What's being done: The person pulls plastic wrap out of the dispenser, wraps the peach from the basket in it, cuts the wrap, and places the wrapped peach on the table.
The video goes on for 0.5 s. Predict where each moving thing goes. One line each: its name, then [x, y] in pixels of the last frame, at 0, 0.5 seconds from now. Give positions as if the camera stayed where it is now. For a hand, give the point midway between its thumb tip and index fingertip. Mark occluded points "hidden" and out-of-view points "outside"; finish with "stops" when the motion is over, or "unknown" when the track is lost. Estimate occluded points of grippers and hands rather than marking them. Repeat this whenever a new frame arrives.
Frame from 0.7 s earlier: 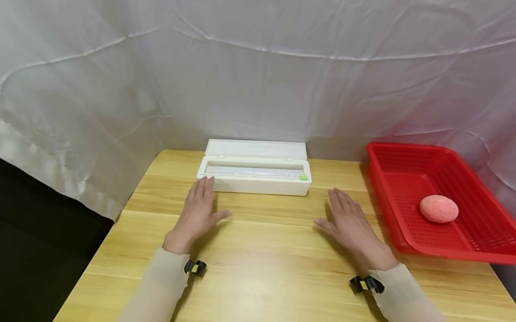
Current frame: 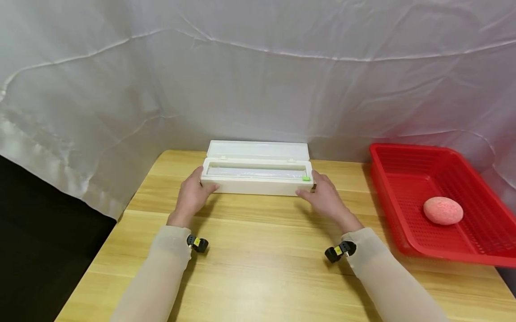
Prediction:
white plastic wrap dispenser: [257, 171] [285, 170]
left hand: [213, 175] [237, 173]
right hand: [305, 179] [332, 179]

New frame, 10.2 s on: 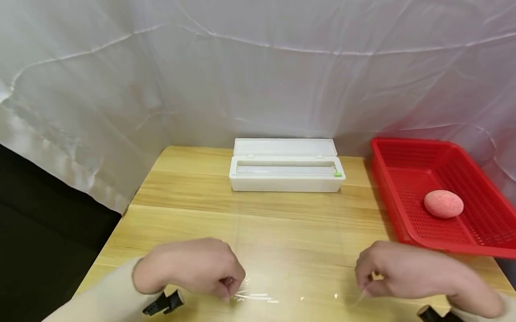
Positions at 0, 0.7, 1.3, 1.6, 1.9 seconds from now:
left hand: [227, 295] [230, 301] [233, 286] [232, 193] [234, 174]
right hand: [369, 293] [350, 307] [348, 291] [337, 208] [346, 178]

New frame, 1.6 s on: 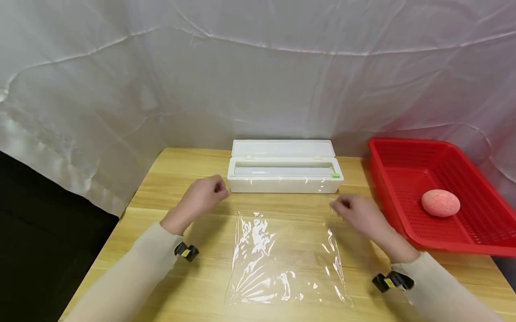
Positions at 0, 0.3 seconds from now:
left hand: [230, 195] [232, 175]
right hand: [335, 208] [344, 178]

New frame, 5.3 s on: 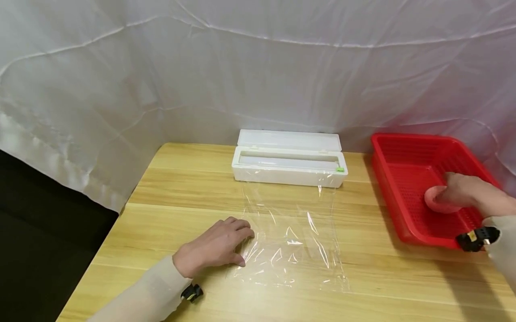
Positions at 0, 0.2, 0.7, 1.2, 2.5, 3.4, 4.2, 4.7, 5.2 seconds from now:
clear plastic wrap sheet: [290, 234] [290, 234] [290, 234] [290, 234] [290, 234] [289, 223] [290, 218] [289, 213] [289, 209]
pink peach: hidden hidden [443, 200] [432, 174] [285, 255] [286, 258] [285, 252] [284, 248] [289, 243]
left hand: [250, 250] [251, 249] [251, 249] [252, 248] [248, 252] [253, 271] [248, 263] [277, 254] [291, 242]

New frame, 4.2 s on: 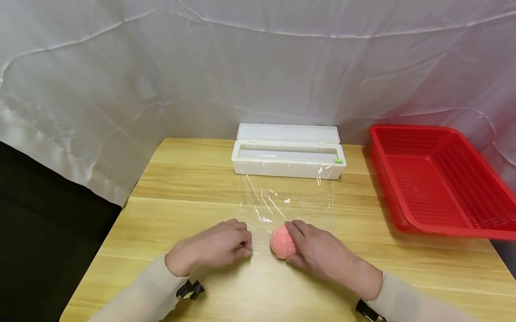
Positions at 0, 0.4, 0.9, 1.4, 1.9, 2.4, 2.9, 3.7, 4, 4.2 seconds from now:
clear plastic wrap sheet: [288, 207] [287, 203] [287, 199] [290, 197] [291, 196] [287, 195] [289, 193] [289, 191] [296, 182] hidden
pink peach: [284, 241] [283, 237] [288, 233] [285, 224] [282, 222] [283, 219] [284, 217] [289, 209] [284, 201] hidden
left hand: [248, 253] [276, 244] [290, 233] [288, 220] [285, 214] [246, 208] [262, 198] [287, 210] [290, 200] unknown
right hand: [288, 241] [289, 238] [288, 234] [293, 214] [284, 224] [287, 218] [287, 215] [293, 197] [288, 205] unknown

